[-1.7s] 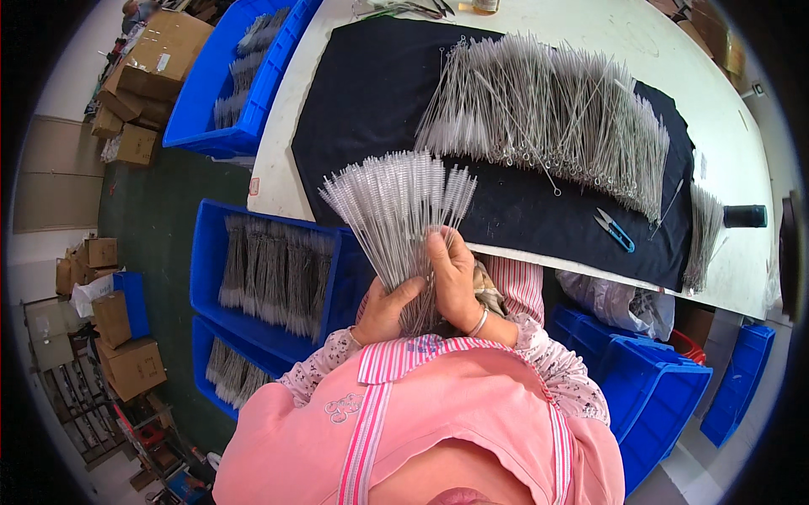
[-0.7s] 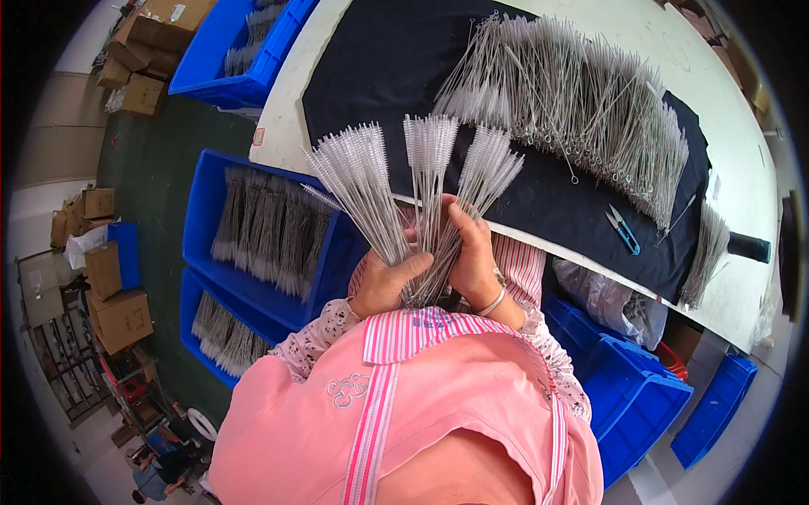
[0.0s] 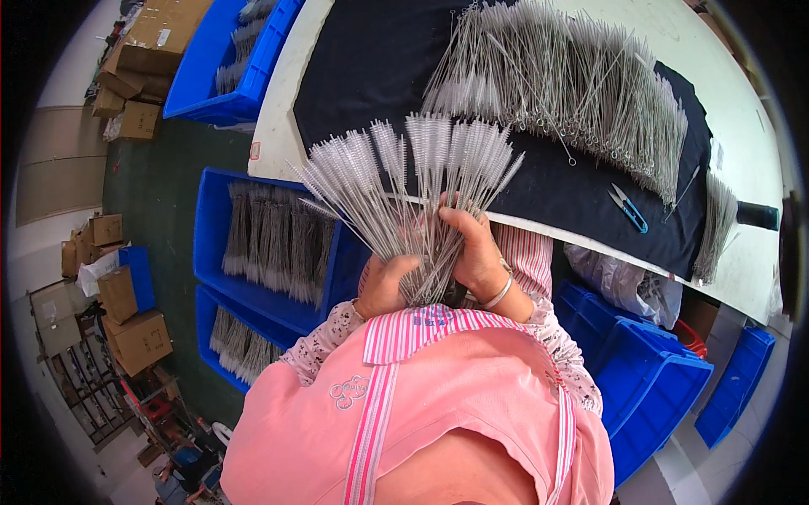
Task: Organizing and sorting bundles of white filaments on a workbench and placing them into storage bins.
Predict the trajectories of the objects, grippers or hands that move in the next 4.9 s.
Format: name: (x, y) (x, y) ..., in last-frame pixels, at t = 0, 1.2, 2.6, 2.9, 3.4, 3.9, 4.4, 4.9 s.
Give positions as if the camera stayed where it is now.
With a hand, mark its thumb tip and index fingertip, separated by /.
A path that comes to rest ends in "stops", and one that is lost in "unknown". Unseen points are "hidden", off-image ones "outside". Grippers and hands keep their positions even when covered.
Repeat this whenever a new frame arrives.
bundle of white-bristled wire brushes: (411, 206) (423, 202) (424, 200) (423, 198) (353, 62) (350, 48) (351, 50) (361, 50)
left hand: (413, 259)/(421, 226) (396, 236)/(422, 222) (423, 256)/(430, 232) (410, 281)/(454, 262) (370, 108)/(371, 90) (362, 69)/(313, 61) (355, 80)/(309, 59) (421, 13)/outside
right hand: (442, 210)/(438, 200) (455, 217)/(437, 202) (439, 224)/(436, 208) (425, 260)/(417, 233) (515, 178)/(510, 162) (666, 193)/(664, 188) (662, 137)/(667, 163) (653, 132)/(655, 137)

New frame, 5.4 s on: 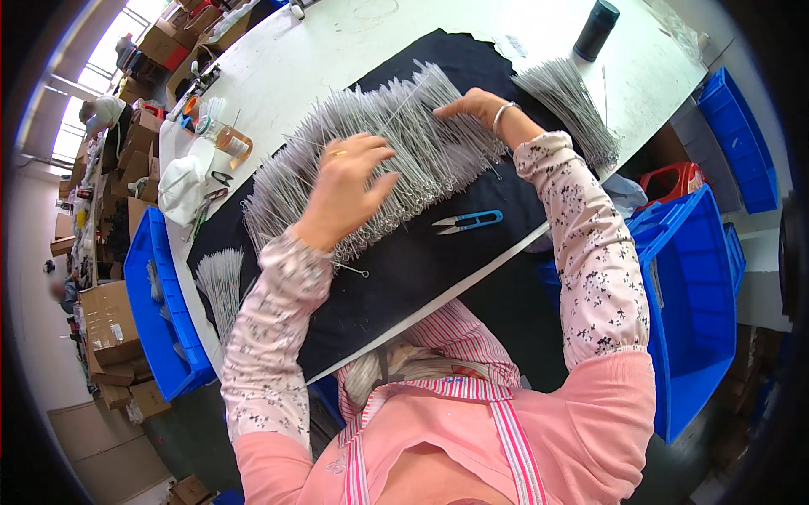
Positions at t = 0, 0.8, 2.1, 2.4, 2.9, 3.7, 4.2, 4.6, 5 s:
bundle of white-bristled wire brushes: (460, 120) (480, 101) (553, 124) (580, 100) (391, 233) (268, 329) (274, 364) (252, 409) (282, 340)
left hand: (394, 178)/(389, 152) (468, 175)/(451, 142) (479, 132)/(459, 123) (454, 132)/(455, 131) (329, 263)/(336, 238) (284, 326)/(270, 318) (247, 323)/(235, 318) (280, 419)/(265, 417) (321, 399)/(303, 366)
right hand: (439, 115)/(450, 116) (465, 103)/(471, 100) (524, 123)/(533, 118) (545, 105)/(556, 103) (379, 243)/(373, 242) (199, 381)/(175, 362) (211, 395)/(214, 366) (245, 329)/(273, 358) (275, 358)/(269, 344)

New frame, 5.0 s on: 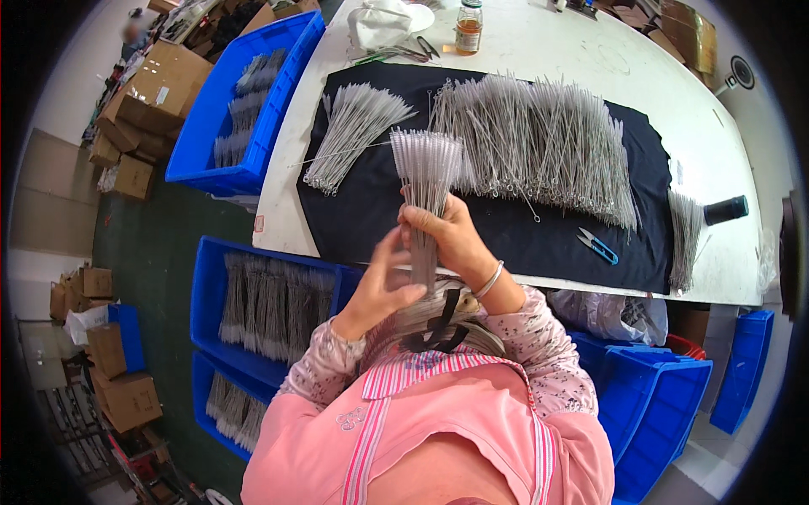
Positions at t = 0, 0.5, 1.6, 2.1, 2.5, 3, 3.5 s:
bundle of white-bristled wire brushes: (348, 136) (348, 136) (348, 136) (348, 136) (348, 136) (352, 129) (356, 121)
bundle of white-bristled wire brushes: (425, 205) (419, 211) (412, 210) (419, 215) (429, 219) (433, 233) (418, 236)
left hand: (423, 286)/(418, 243) (436, 280)/(435, 270) (418, 267)/(415, 245) (411, 269)/(429, 251) (428, 281)/(436, 273) (361, 156)/(324, 123) (351, 154)/(329, 137)
right hand: (409, 212)/(403, 197) (441, 204)/(430, 202) (423, 207)/(417, 200) (424, 213)/(418, 209) (429, 223)/(410, 204) (417, 216)/(418, 217) (400, 227)/(401, 224)

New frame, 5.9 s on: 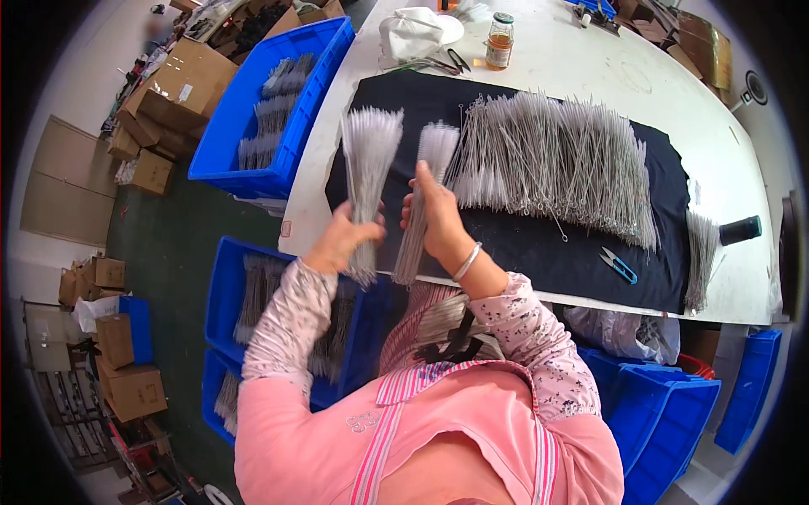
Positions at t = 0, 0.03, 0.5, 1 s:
bundle of white-bristled wire brushes: (368, 189) (373, 196) (386, 221) (347, 203)
bundle of white-bristled wire brushes: (422, 202) (418, 202) (411, 217) (381, 192)
left hand: (378, 223)/(377, 198) (390, 233)/(387, 207) (428, 259)/(418, 223) (375, 191)/(398, 175)
right hand: (420, 166)/(407, 188) (415, 169)/(404, 190) (417, 211)/(408, 186) (385, 272)/(399, 200)

